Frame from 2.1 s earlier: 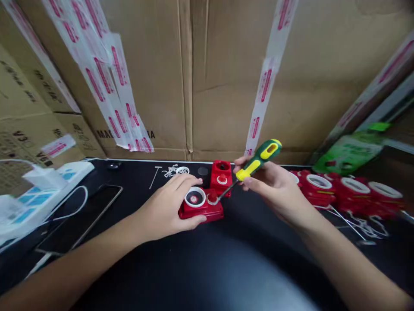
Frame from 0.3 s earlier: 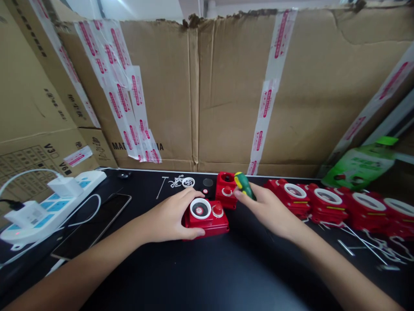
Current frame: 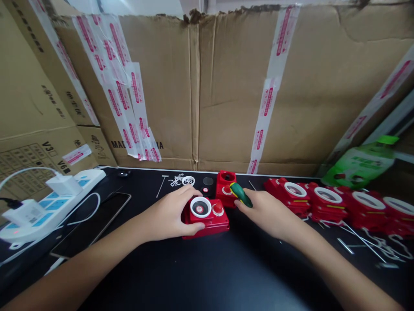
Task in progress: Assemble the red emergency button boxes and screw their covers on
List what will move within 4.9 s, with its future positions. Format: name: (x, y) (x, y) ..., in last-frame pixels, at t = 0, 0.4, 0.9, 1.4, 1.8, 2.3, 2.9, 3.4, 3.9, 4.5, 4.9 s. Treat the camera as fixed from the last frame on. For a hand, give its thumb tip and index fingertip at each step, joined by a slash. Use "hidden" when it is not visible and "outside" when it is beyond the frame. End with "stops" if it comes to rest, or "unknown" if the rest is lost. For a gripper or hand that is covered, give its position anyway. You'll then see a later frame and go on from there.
green and yellow screwdriver: (243, 197) (238, 200) (240, 217) (248, 224) (254, 230) (254, 235) (255, 236) (252, 234) (252, 234) (255, 238) (256, 238)
red box cover with button: (208, 211) (208, 210) (208, 208) (228, 241) (224, 282) (218, 273) stops
red box base: (208, 227) (208, 226) (207, 227) (206, 222) (206, 219) stops
white plastic ring: (201, 206) (201, 206) (201, 203) (208, 238) (215, 280) (209, 267) stops
clear round disc: hidden hidden hidden hidden (200, 208) (199, 208) (200, 208) (206, 177) (208, 179) stops
left hand: (201, 227)/(204, 202) (202, 223)/(202, 206) (203, 221)/(204, 200) (212, 264)/(212, 212) (206, 307)/(206, 261) (200, 218)/(202, 208) (201, 215)/(202, 213) (206, 178)/(205, 172) (211, 182)/(211, 175) unknown
right hand: (235, 200)/(239, 206) (235, 205)/(238, 212) (243, 221)/(247, 228) (241, 225)/(242, 211) (242, 218)/(241, 207) (241, 217)/(243, 209) (239, 217)/(243, 209) (236, 216)/(239, 209) (236, 216)/(239, 208) (239, 217)/(247, 217) (239, 218)/(247, 217)

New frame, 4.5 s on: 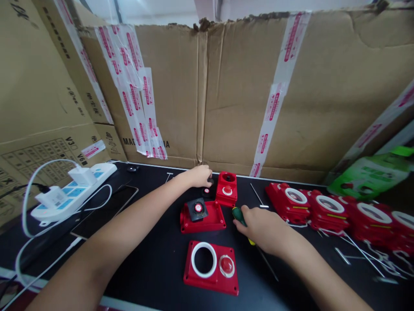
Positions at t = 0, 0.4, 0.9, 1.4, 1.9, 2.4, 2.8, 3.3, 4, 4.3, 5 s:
green and yellow screwdriver: (251, 239) (251, 239) (251, 239) (252, 239) (252, 239) (252, 239) (254, 239) (259, 236) (245, 215) stops
red box cover with button: (212, 266) (212, 266) (212, 266) (212, 266) (212, 266) (212, 266) (212, 266) (225, 258) (229, 246) (229, 252) (231, 258)
white plastic ring: (204, 259) (204, 259) (204, 259) (204, 259) (204, 259) (204, 259) (204, 259) (215, 252) (222, 244) (223, 248) (224, 250)
black module with round sticker: (197, 209) (197, 209) (199, 210) (200, 179) (207, 186) (208, 191) stops
right hand: (237, 218)/(245, 218) (237, 219)/(245, 219) (236, 219)/(244, 219) (236, 221)/(244, 219) (236, 221)/(244, 219) (236, 221)/(245, 219) (238, 222)/(248, 220) (242, 222)/(254, 222) (219, 262)/(223, 236) (216, 267)/(226, 246) (220, 266)/(224, 246)

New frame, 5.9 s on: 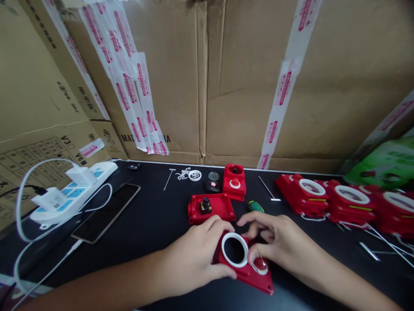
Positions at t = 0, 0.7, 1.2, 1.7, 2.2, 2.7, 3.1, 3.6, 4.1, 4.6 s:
left hand: (239, 286)/(236, 240) (238, 280)/(229, 246) (239, 284)/(233, 239) (237, 278)/(226, 248) (237, 276)/(225, 245) (238, 281)/(239, 243) (237, 285)/(238, 249) (236, 282)/(222, 244) (235, 286)/(234, 251) (238, 286)/(226, 251)
right hand: (240, 256)/(236, 231) (232, 274)/(237, 247) (246, 251)/(236, 247) (248, 248)/(238, 247) (232, 272)/(236, 245) (242, 255)/(236, 243) (249, 237)/(241, 245) (237, 264)/(234, 243) (248, 238)/(235, 235) (251, 273)/(235, 248)

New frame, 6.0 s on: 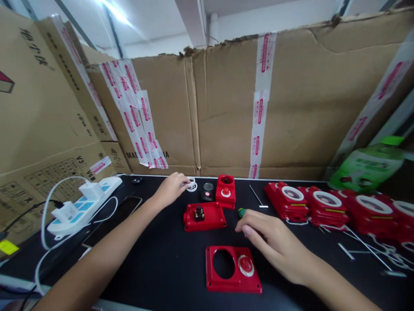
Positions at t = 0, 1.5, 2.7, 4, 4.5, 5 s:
red box cover with button: (234, 269) (234, 269) (234, 269) (201, 211) (203, 228) (251, 181)
red box base: (205, 216) (205, 216) (205, 216) (203, 222) (204, 240) (251, 195)
left hand: (191, 184)/(190, 185) (191, 192)/(190, 191) (189, 190)/(190, 184) (181, 209)/(186, 199) (179, 247)/(187, 222) (190, 241)/(190, 221)
right hand: (243, 226)/(238, 236) (238, 224)/(242, 242) (241, 293)/(229, 244) (205, 224)/(196, 199) (204, 251)/(201, 214) (241, 195)/(253, 178)

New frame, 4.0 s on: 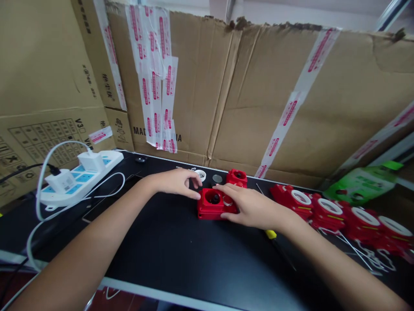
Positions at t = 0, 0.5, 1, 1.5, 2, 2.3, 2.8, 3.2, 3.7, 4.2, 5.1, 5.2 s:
red box cover with button: (218, 201) (220, 218) (276, 180) (265, 184) (258, 184) (257, 185) (262, 189) (262, 188) (264, 190) (262, 189) stops
red box base: (216, 213) (217, 230) (270, 193) (264, 195) (258, 197) (257, 198) (261, 200) (261, 200) (263, 202) (261, 201) (258, 199) (258, 199)
left hand: (198, 196)/(201, 187) (196, 234)/(202, 210) (208, 230)/(204, 209) (211, 229)/(205, 209) (216, 213)/(210, 207) (230, 217)/(236, 208) (233, 222)/(239, 212) (231, 225)/(238, 215) (229, 225)/(236, 216) stops
right hand: (224, 215)/(214, 189) (223, 240)/(218, 204) (268, 192)/(274, 177) (258, 185)/(275, 184) (257, 186)/(264, 180) (265, 194)/(259, 178) (273, 196)/(268, 190) (268, 193)/(266, 193) (270, 195)/(270, 194) (266, 203)/(263, 185) (263, 198)/(261, 182) (263, 198)/(261, 182)

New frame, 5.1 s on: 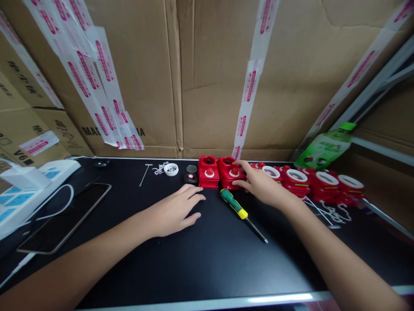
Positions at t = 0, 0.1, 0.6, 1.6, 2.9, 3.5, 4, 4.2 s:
red box cover with button: (232, 169) (232, 169) (229, 166) (226, 161) stops
red box base: (231, 181) (231, 182) (228, 179) (227, 173) stops
T-shaped metal key: hidden hidden hidden (235, 179) (237, 183) (234, 183) (227, 187) (234, 188)
left hand: (200, 214)/(206, 202) (200, 214)/(206, 202) (202, 211)/(206, 199) (198, 211)/(203, 198) (196, 211)/(199, 199) stops
right hand: (234, 180)/(232, 165) (233, 180)/(232, 165) (230, 176)/(229, 160) (286, 149)/(278, 148) (241, 182)/(239, 182) (236, 184)/(238, 180) (235, 191)/(239, 196) (241, 195)/(247, 199)

